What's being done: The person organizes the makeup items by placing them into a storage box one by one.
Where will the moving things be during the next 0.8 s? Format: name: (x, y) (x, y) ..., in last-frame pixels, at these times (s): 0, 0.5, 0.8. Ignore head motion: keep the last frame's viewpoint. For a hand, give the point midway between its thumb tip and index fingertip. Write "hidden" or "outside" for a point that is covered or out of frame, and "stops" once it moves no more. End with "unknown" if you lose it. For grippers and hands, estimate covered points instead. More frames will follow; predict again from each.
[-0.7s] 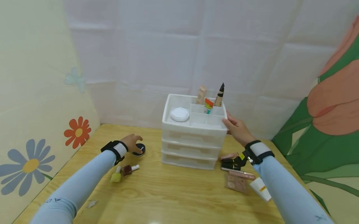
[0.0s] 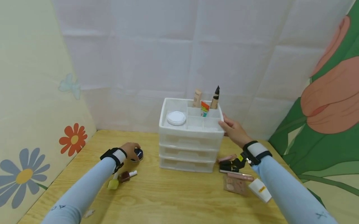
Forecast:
round jar with black lid: (137, 154) (137, 148) (135, 139)
left hand: (147, 155) (146, 150) (145, 140)

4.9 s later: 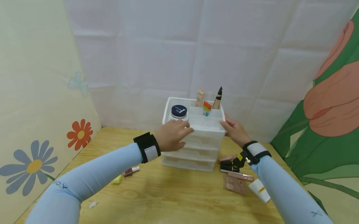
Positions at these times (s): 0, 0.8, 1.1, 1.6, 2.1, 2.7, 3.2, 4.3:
clear plastic drawer: (194, 140) (193, 140) (193, 140) (193, 140) (193, 140) (193, 140) (193, 142) (194, 155)
left hand: (196, 136) (202, 137) (203, 137) (204, 137) (204, 138) (205, 141) (205, 146) (209, 164)

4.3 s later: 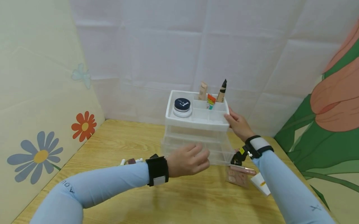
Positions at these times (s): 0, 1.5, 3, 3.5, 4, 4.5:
left hand: (211, 158) (211, 170) (143, 159) (144, 163) stops

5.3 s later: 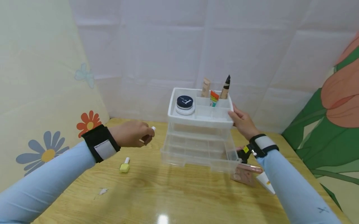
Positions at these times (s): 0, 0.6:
dark red nail polish bottle: (147, 138) (176, 128)
left hand: (153, 143) (183, 135)

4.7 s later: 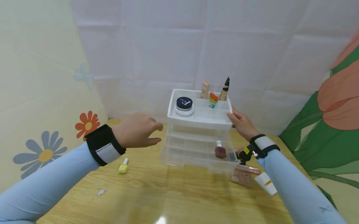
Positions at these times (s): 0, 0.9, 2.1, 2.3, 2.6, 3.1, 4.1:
yellow nail polish bottle: (123, 167) (123, 167) (125, 166) (125, 167) (127, 162) (135, 148) (176, 131)
left hand: (167, 138) (135, 159) (133, 170) (134, 170) (136, 165) (146, 151) (186, 135)

